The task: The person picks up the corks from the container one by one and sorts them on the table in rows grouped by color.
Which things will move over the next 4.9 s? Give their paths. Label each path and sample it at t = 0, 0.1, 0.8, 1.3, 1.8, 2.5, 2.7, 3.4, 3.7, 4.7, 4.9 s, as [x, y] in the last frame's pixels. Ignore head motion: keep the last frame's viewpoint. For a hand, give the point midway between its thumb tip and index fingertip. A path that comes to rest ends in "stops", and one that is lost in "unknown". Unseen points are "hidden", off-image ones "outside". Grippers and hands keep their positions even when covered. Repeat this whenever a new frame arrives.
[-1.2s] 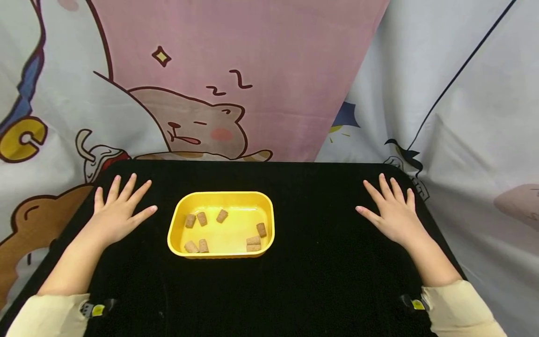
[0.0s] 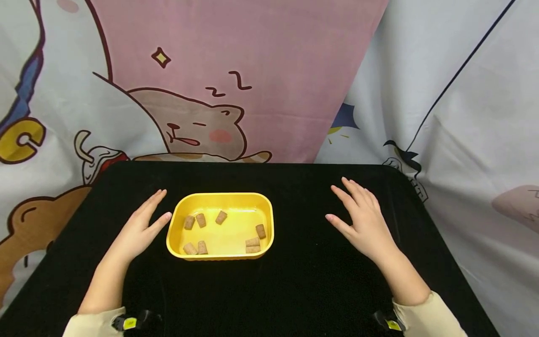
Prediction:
brown cork: [221, 217] [221, 217] [221, 217] [221, 217] [221, 217] [221, 217] [221, 217] [222, 216] [221, 217] [220, 208] [228, 206]
left hand: [173, 202] [173, 203] [177, 211] [175, 217] stops
right hand: [336, 201] [331, 203] [288, 207] [256, 211] [236, 213] [226, 214] [224, 214] [225, 217] [223, 218] [224, 208] [231, 207]

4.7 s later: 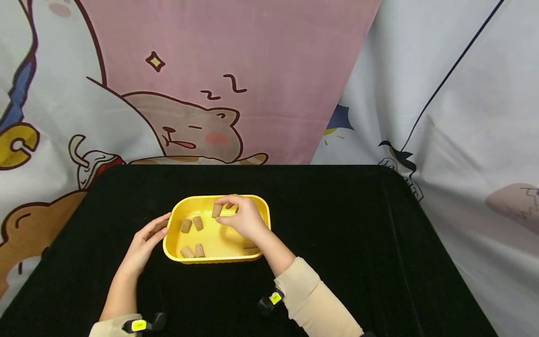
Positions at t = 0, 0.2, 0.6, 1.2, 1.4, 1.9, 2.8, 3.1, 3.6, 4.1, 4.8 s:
brown cork: [216, 211] [224, 209] [248, 208] [281, 204] [286, 204] [287, 212] [284, 216] stops
right hand: [220, 211] [228, 210] [252, 209] [286, 205] [292, 205] [293, 212] [290, 216] [290, 216] [291, 212] [288, 207] [270, 219]

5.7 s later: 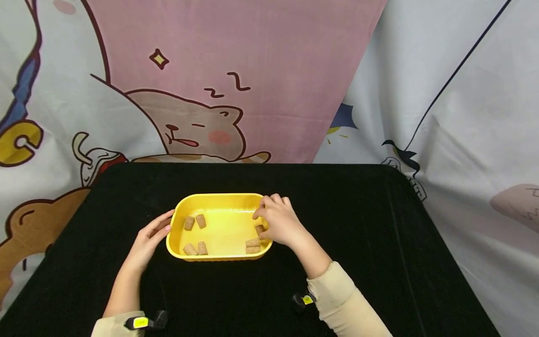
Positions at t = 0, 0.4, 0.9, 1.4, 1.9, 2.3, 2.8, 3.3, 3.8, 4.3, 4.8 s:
brown cork: [259, 230] [260, 229] [258, 229] [256, 227] [257, 220] [265, 214] [277, 210] [289, 205] [300, 207] [301, 212] [300, 215]
right hand: [261, 228] [263, 226] [268, 230] [261, 227] [263, 223] [271, 217] [285, 212] [298, 207] [307, 208] [309, 213] [309, 215]

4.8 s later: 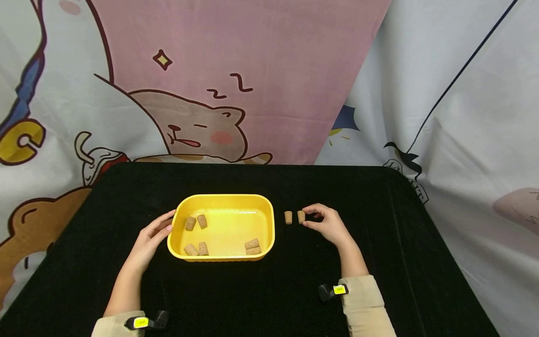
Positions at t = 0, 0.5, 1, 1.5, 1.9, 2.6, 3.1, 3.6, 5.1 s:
brown cork: [202, 221] [202, 221] [202, 221] [202, 221] [202, 221] [202, 221] [202, 221] [202, 221] [206, 210]
right hand: [310, 217] [309, 217] [306, 209] [270, 215] [241, 220] [214, 218] [207, 216] [206, 222] [211, 211]

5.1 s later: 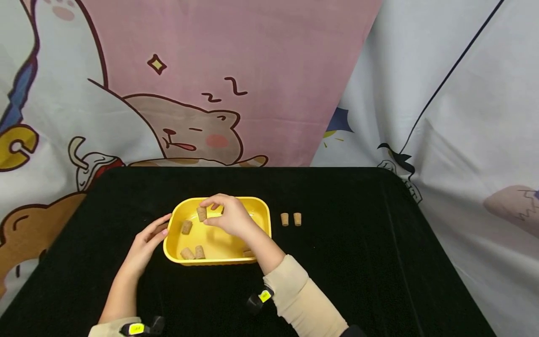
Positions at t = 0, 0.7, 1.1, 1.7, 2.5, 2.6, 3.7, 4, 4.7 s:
brown cork: [202, 213] [220, 210] [247, 209] [287, 203] [310, 206] [311, 208] [310, 217] stops
right hand: [207, 214] [226, 210] [254, 209] [295, 204] [319, 206] [320, 207] [318, 217] [317, 219] [318, 214]

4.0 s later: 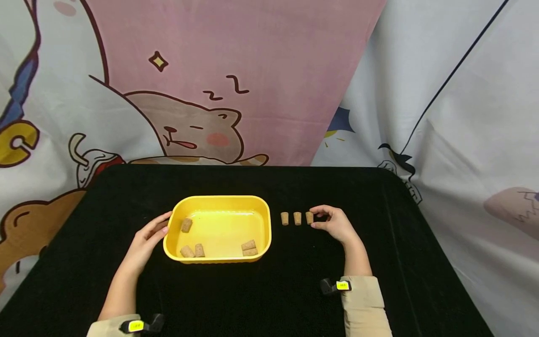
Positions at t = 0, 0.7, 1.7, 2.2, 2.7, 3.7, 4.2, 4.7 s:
right hand: [317, 218] [318, 213] [249, 209] [210, 215] [197, 220] [190, 227] stops

